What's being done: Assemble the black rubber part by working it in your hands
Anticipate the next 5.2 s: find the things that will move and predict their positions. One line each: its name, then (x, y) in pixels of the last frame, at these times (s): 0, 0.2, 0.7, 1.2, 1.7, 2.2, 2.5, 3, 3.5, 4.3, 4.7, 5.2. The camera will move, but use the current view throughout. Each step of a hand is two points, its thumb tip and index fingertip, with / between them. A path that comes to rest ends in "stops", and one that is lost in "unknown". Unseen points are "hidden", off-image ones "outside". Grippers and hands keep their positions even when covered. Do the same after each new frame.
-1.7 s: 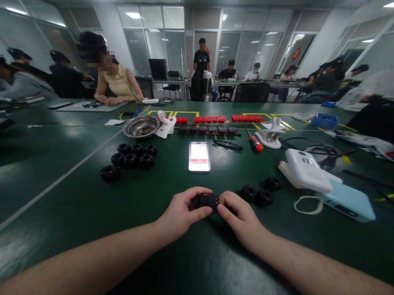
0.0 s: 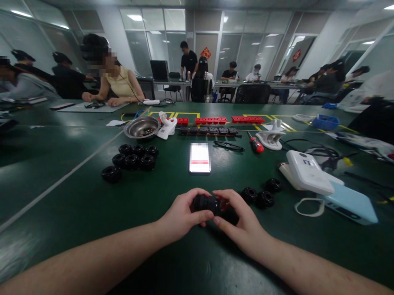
right hand: (216, 215)/(213, 195) (218, 206)/(216, 208) (217, 208)/(215, 203) (216, 209)/(215, 200) (214, 212)/(215, 203) (213, 213)/(214, 204) (215, 208)/(216, 212) (216, 207)/(217, 216) (216, 207)/(218, 215) (215, 212)/(214, 203) stops

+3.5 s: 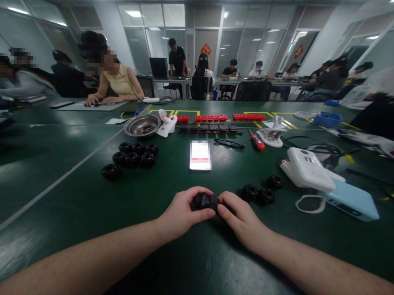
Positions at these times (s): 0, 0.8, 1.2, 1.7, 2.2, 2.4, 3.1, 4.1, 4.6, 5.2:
right hand: (217, 205)/(219, 213) (216, 209)/(215, 201) (215, 211)/(215, 201) (216, 209)/(214, 203) (215, 210)/(214, 203) (217, 209)/(214, 203) (217, 206)/(216, 211) (217, 207)/(215, 209) (218, 206)/(215, 205) (218, 206)/(216, 209)

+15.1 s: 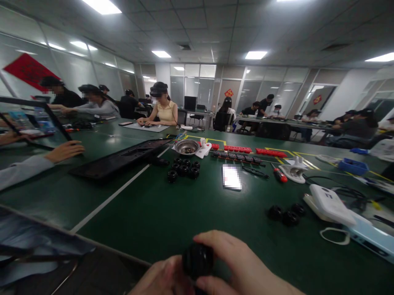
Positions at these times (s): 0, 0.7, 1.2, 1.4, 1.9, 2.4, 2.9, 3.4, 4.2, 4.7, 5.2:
black rubber ring part: (198, 260) (181, 181) (180, 178) stops
black rubber ring part: (298, 210) (298, 210) (298, 210) (298, 210) (297, 210) (277, 211) (244, 212) (242, 208) (237, 200) (239, 200) (235, 198)
left hand: (168, 259)/(192, 274) (185, 238)/(185, 215) (182, 241)/(185, 219) (184, 238)/(183, 218) (200, 202)/(195, 195) (198, 204)/(195, 192) (239, 198)/(239, 192) (260, 211)/(239, 202) (246, 197)/(236, 204) (239, 188)/(237, 201) (236, 185)/(234, 200)
right hand: (202, 283)/(190, 241) (179, 184)/(183, 174) (243, 211)/(240, 207) (297, 198)/(297, 194) (293, 204)/(294, 203) unknown

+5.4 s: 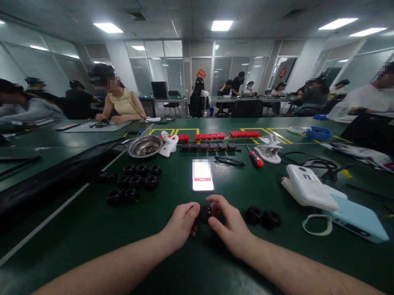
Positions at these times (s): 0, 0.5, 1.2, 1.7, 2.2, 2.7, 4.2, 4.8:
black rubber ring part: (204, 213) (199, 214) (199, 213) (197, 210) (199, 212) (197, 210) (199, 210) (196, 208)
left hand: (201, 202)/(202, 219) (205, 209)/(205, 215) (205, 207)/(204, 214) (204, 208)/(203, 207) (205, 211)/(204, 211) (202, 206)/(202, 208) (208, 216)/(203, 207) (202, 205)/(202, 206)

